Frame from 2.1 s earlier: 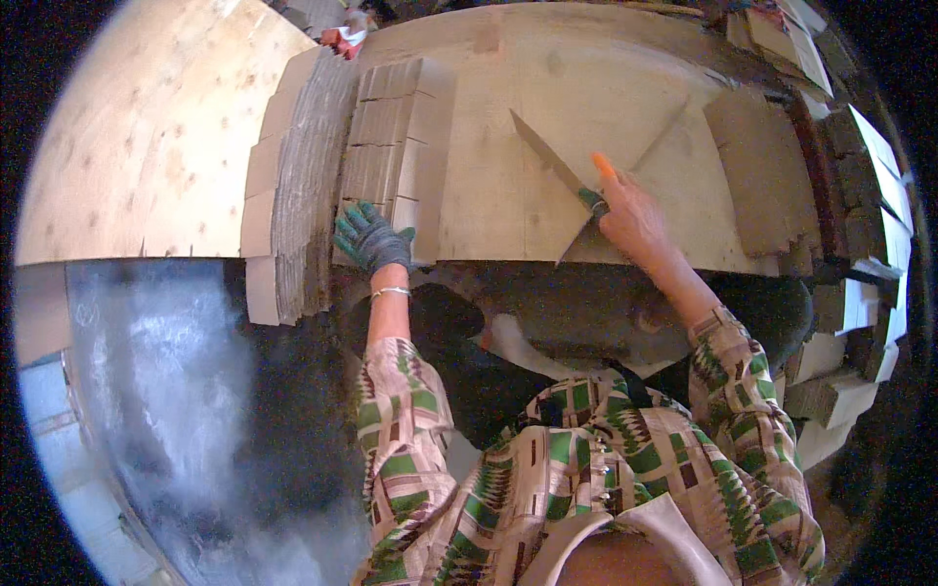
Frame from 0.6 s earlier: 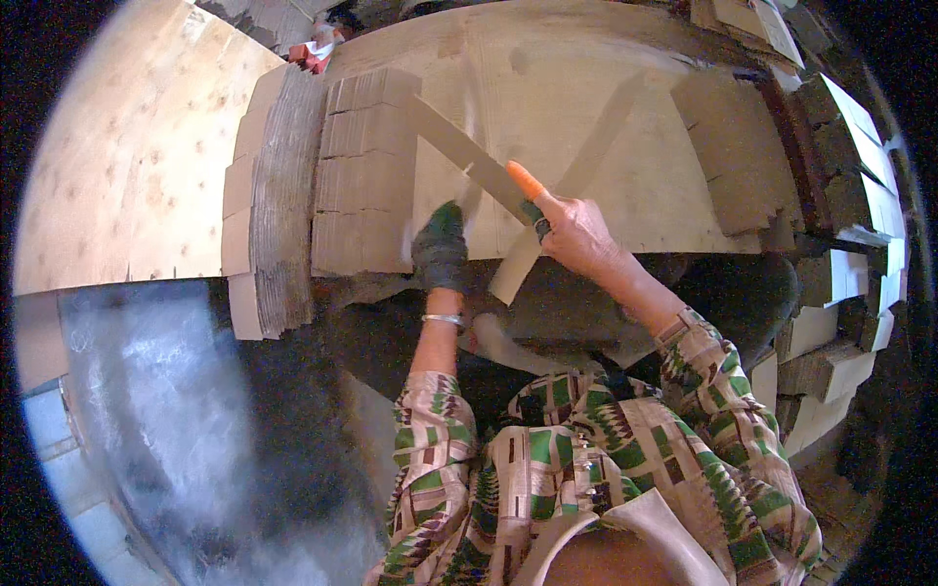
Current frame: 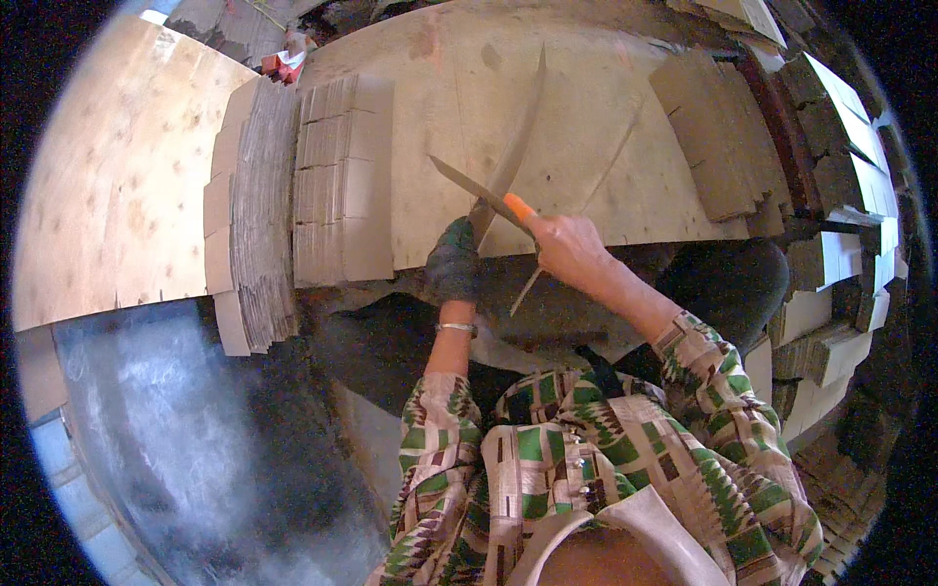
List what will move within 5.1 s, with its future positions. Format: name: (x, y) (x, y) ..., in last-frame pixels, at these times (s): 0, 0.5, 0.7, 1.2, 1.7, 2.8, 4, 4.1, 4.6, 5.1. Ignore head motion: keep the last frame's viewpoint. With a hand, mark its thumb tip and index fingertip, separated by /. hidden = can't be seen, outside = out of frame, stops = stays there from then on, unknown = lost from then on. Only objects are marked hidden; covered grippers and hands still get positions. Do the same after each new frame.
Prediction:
long slotted cardboard strip: (583, 205) (595, 205) (555, 216) (535, 200) (540, 199) (548, 215) (548, 215) (548, 215) (525, 223) (549, 210)
short slotted cardboard strip: (494, 202) (548, 232) (510, 263) (466, 238) stops
long slotted cardboard strip: (506, 173) (526, 154) (504, 166) (492, 169) stops
short slotted cardboard strip: hidden hidden (712, 134) (696, 129) (585, 90) (553, 112) (576, 140) stops
short slotted cardboard strip: hidden hidden hidden hidden hidden hidden (705, 136) (705, 136) (583, 126) (528, 155)
left hand: (472, 224)/(466, 223) (515, 171)/(477, 148) (481, 191)/(468, 184) (548, 184)/(512, 154) (566, 174)/(558, 178) (516, 143)/(510, 149) (521, 156)/(493, 137) (520, 182)/(488, 156) (519, 238)/(509, 235) (537, 236)/(531, 234)
right hand: (543, 240)/(513, 194) (610, 204)/(594, 169) (566, 238)/(553, 220) (725, 163)/(733, 148) (622, 174)/(610, 122) (602, 190)/(578, 136) (680, 178)/(694, 134) (721, 181)/(729, 152) (627, 195)/(630, 137) (591, 231)/(570, 169)

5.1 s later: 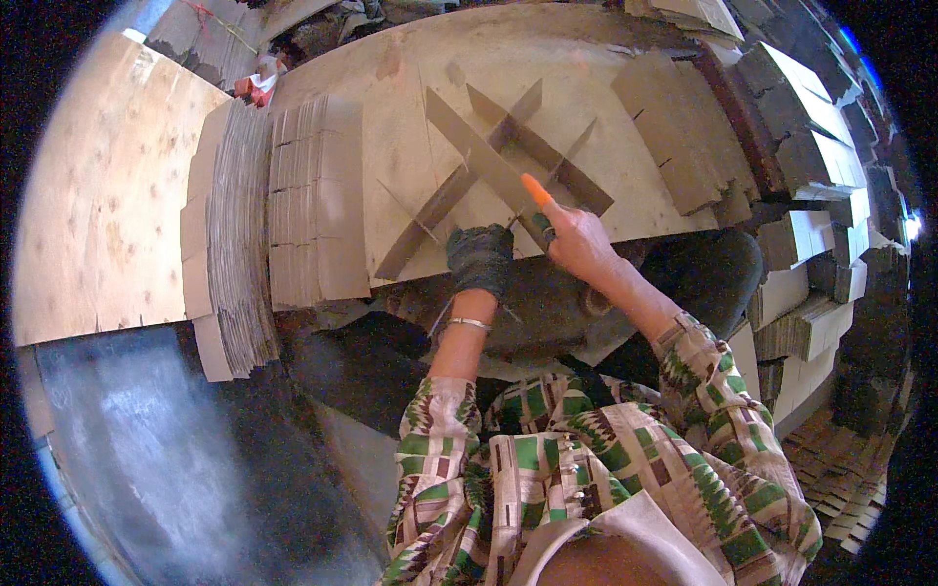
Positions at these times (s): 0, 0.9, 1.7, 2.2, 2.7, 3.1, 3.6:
long slotted cardboard strip: (514, 221) (529, 190) hidden hidden hidden hidden hidden
long slotted cardboard strip: (456, 185) (514, 177) hidden hidden hidden hidden hidden
long slotted cardboard strip: hidden hidden hidden (296, 210) (371, 174) (475, 185) (517, 187)
short slotted cardboard strip: hidden hidden (672, 134) (670, 137) (652, 120) (470, 136) (461, 183)
left hand: (505, 247)/(499, 245) (511, 218)/(492, 207) (234, 251)/(206, 244) (323, 273)/(309, 265) (347, 249)/(338, 252) (446, 232)/(443, 230) (486, 243)/(483, 237)
right hand: (558, 236)/(532, 177) (540, 216)/(537, 186) (558, 254)/(550, 235) (715, 172)/(715, 148) (690, 169)/(694, 152) (542, 226)/(531, 164) (537, 242)/(502, 197)

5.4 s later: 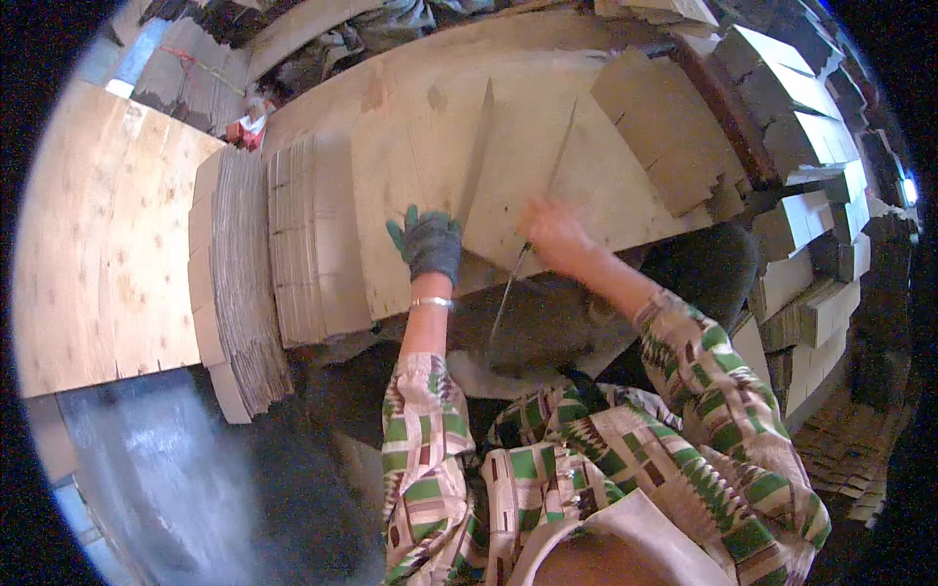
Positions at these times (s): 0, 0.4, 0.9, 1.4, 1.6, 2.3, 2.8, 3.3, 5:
long slotted cardboard strip: (533, 227) (501, 256) (503, 231) (513, 228) (511, 239) (511, 239) (511, 239) (498, 245) hidden
short slotted cardboard strip: (491, 264) (477, 286) (455, 236) (455, 236) (455, 236) (455, 236) (455, 236) (455, 236) hidden
long slotted cardboard strip: (466, 205) (449, 216) (449, 221) (449, 221) (445, 223) (452, 218) (447, 210) (447, 210) (183, 192)
short slotted cardboard strip: hidden (646, 133) (580, 132) (513, 151) (509, 157) (514, 165) (515, 172) (515, 172) hidden
short slotted cardboard strip: hidden hidden hidden hidden hidden (659, 145) (648, 137) (480, 182) hidden
left hand: (453, 221)/(438, 217) (465, 229)/(430, 209) (511, 214)/(504, 219) (522, 206)/(510, 198) (479, 183)/(463, 178) (472, 184)/(461, 189) (470, 231)/(446, 213) (484, 276)/(478, 274) (211, 258)/(202, 251)
right hand: (546, 241)/(528, 225) (609, 175)/(607, 141) (614, 171)/(614, 127) (561, 202)/(547, 156) (565, 210)/(538, 161) (554, 219)/(527, 176) (687, 169)/(690, 155) (550, 248)/(529, 188) (506, 249)/(502, 242)

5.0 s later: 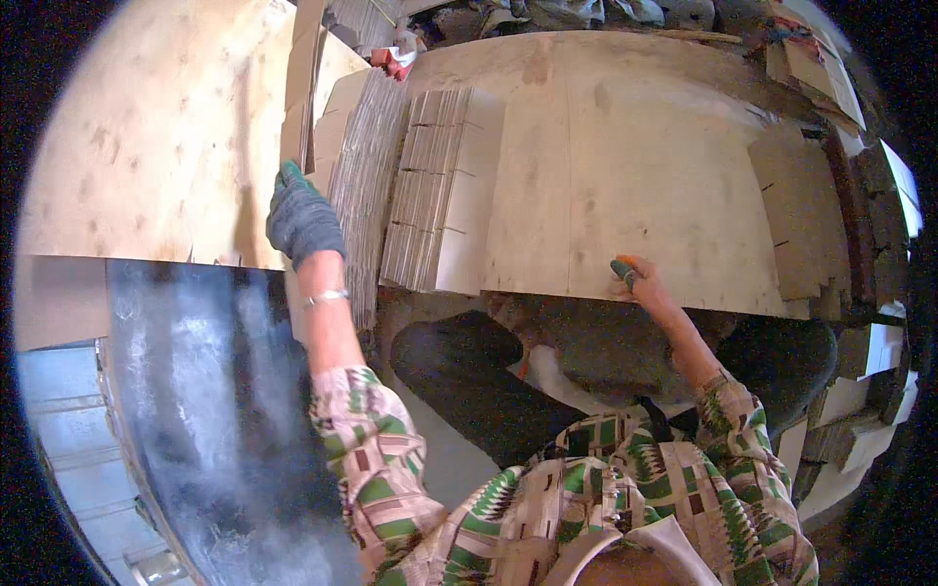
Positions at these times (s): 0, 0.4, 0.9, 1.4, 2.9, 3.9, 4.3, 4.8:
long slotted cardboard strip: (302, 110) (321, 195) hidden hidden hidden hidden hidden hidden
long slotted cardboard strip: hidden hidden (412, 193) (616, 214) (646, 253) (649, 271) (612, 279) (614, 256)
short slotted cardboard strip: hidden (790, 214) (772, 213) (577, 206) (562, 228) (605, 274) (555, 303) (549, 273)
long slotted cardboard strip: hidden hidden hidden hidden (576, 194) (591, 200) (576, 214) (573, 216)
left hand: (320, 183)/(311, 173) (349, 211)/(319, 198) (423, 250)/(413, 244) (568, 264)/(567, 255) (540, 249)/(538, 244) (573, 220)/(538, 197) (550, 237)/(535, 216) (639, 245)/(623, 226)
right hand: (614, 263)/(610, 254) (676, 274)/(676, 248) (806, 262)/(811, 247) (628, 279)/(619, 226) (613, 279)/(593, 232) (659, 264)/(648, 226) (619, 292)/(609, 257) (804, 242)/(808, 232)

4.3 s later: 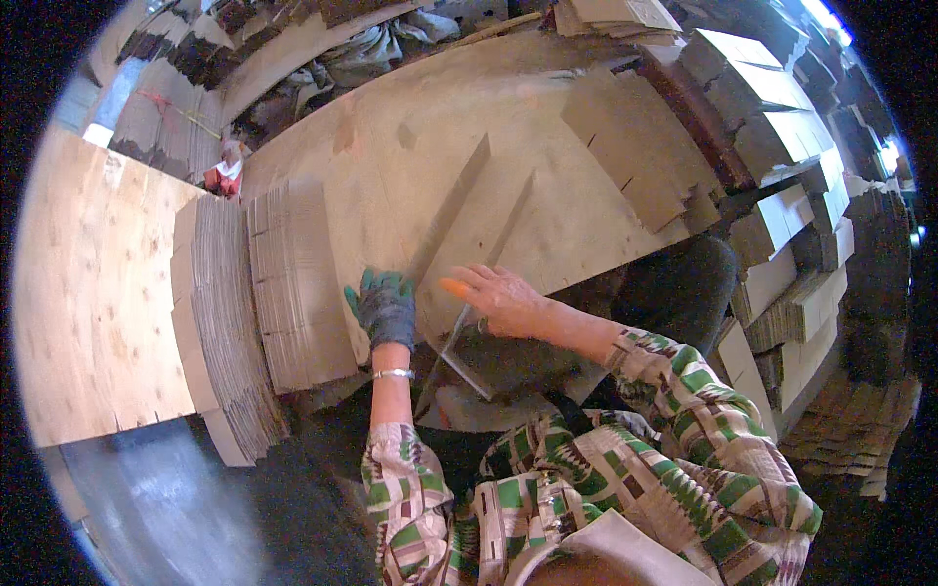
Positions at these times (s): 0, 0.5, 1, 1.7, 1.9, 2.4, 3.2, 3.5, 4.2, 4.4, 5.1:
long slotted cardboard strip: (469, 300) (467, 277) (487, 269) (485, 277) (485, 277) (485, 277) (485, 277) (474, 278) (478, 276) (472, 274) (476, 290)
short slotted cardboard strip: (434, 344) (404, 323) stops
short slotted cardboard strip: (627, 146) (613, 147) (474, 180) (469, 198) (466, 197) (460, 201) (476, 208) stops
short slotted cardboard strip: hidden hidden hidden hidden hidden (624, 157) (623, 156) (569, 136) (441, 237) (434, 243) (458, 262)
left hand: (410, 285)/(389, 272) (490, 254)/(471, 244) (494, 251)/(490, 257) (439, 223)/(440, 228) (439, 224)/(439, 225) (435, 223)/(435, 224) (472, 301)/(441, 278) (461, 305)/(453, 303) (474, 298)/(470, 297) (472, 301)/(466, 298) (394, 287)/(361, 290)
right hand: (489, 307)/(461, 280) (662, 165)/(662, 155) (532, 235)/(508, 194) (525, 238)/(503, 200) (534, 244)/(496, 203) (518, 242)/(485, 208) (668, 190)/(672, 172) (604, 209)/(600, 164) (512, 288)/(476, 245) (508, 291)/(464, 250) (556, 241)/(551, 199)

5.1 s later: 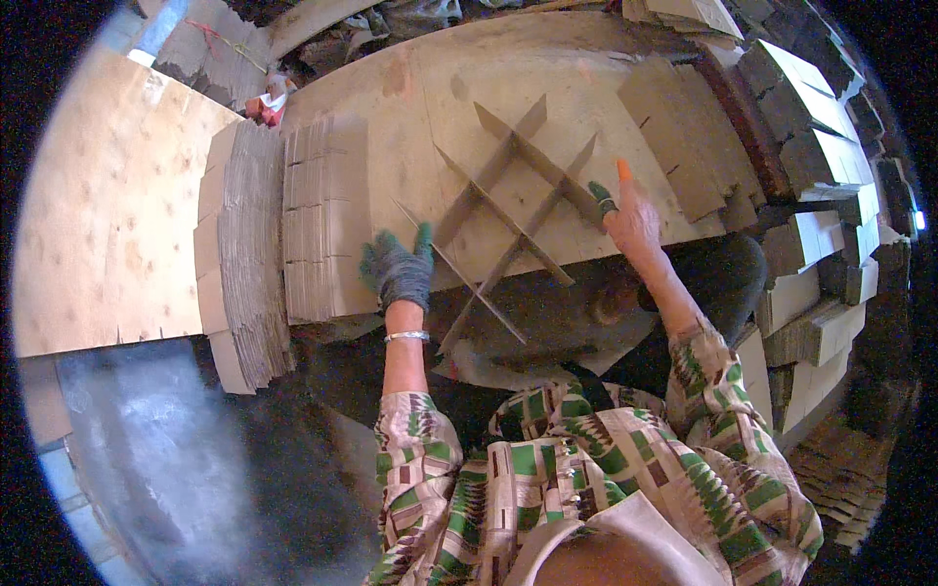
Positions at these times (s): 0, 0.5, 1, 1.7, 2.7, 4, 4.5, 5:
long slotted cardboard strip: (465, 205) (316, 154) (218, 247) hidden hidden hidden hidden hidden
long slotted cardboard strip: hidden hidden hidden (391, 181) (545, 182) (561, 237) (518, 230) (512, 221)
short slotted cardboard strip: hidden hidden (699, 143) (616, 141) (475, 196) (533, 256) (485, 286) (459, 278)
long slotted cardboard strip: hidden hidden hidden hidden (311, 220) (506, 181) (488, 189) (474, 197)
short slotted cardboard strip: hidden hidden hidden hidden hidden (693, 148) (693, 148) (666, 94)
left hand: (435, 229)/(399, 228) (327, 204)/(328, 209) (284, 246)/(236, 238) (397, 252)/(390, 247) (339, 274)/(322, 267) (482, 201)/(452, 185) (474, 222)/(444, 192) (531, 197)/(523, 187)
right hand: (602, 214)/(603, 172) (512, 239)/(505, 220) (638, 216)/(643, 176) (645, 198)/(644, 153) (518, 223)/(488, 182) (575, 223)/(553, 189) (617, 190)/(623, 147) (680, 165)/(685, 137)

